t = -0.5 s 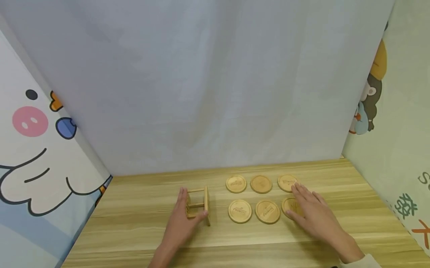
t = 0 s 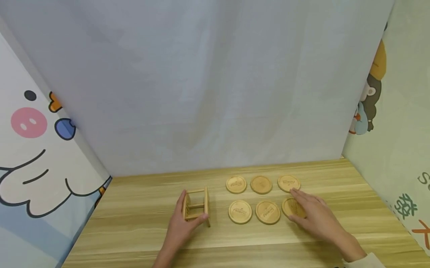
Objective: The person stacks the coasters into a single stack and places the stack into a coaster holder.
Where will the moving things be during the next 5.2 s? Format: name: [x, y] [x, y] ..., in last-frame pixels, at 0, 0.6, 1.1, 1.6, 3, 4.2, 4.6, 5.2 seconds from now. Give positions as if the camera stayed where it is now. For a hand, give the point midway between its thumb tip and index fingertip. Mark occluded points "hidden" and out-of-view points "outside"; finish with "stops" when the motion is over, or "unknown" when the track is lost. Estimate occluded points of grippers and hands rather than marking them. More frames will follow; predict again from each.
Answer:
round wooden coaster: [294, 208] [294, 208] [294, 208] [295, 209] [293, 208] [282, 208] [278, 208] [273, 210]
right hand: [282, 200] [283, 202] [283, 203] [284, 204] [282, 203] [271, 201] [267, 201] [261, 204]

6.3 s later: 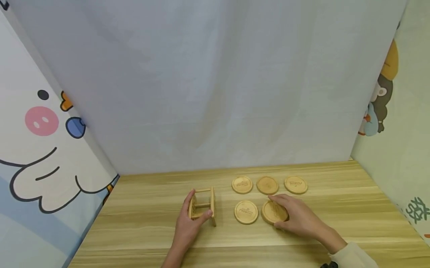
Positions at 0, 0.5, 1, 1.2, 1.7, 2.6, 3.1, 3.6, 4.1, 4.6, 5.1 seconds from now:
right hand: [265, 206] [265, 206] [265, 206] [264, 207] [262, 205] [253, 201] [247, 199] [241, 201] [239, 203] stops

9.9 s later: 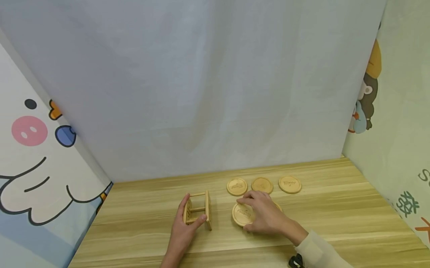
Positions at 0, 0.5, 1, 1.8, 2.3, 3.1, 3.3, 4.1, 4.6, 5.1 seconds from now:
round wooden coaster: [244, 214] [246, 213] [248, 212] [255, 209] [260, 207] [267, 206] [269, 206] [270, 209] stops
right hand: [237, 209] [239, 209] [241, 207] [246, 205] [251, 203] [257, 202] [258, 202] [260, 205] stops

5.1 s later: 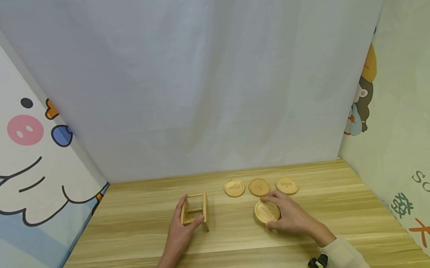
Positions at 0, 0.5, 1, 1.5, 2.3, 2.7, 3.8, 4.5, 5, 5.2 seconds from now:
right hand: [257, 207] [257, 207] [257, 207] [256, 205] [259, 194] [264, 188] [269, 184] [271, 182] [275, 180] [276, 179]

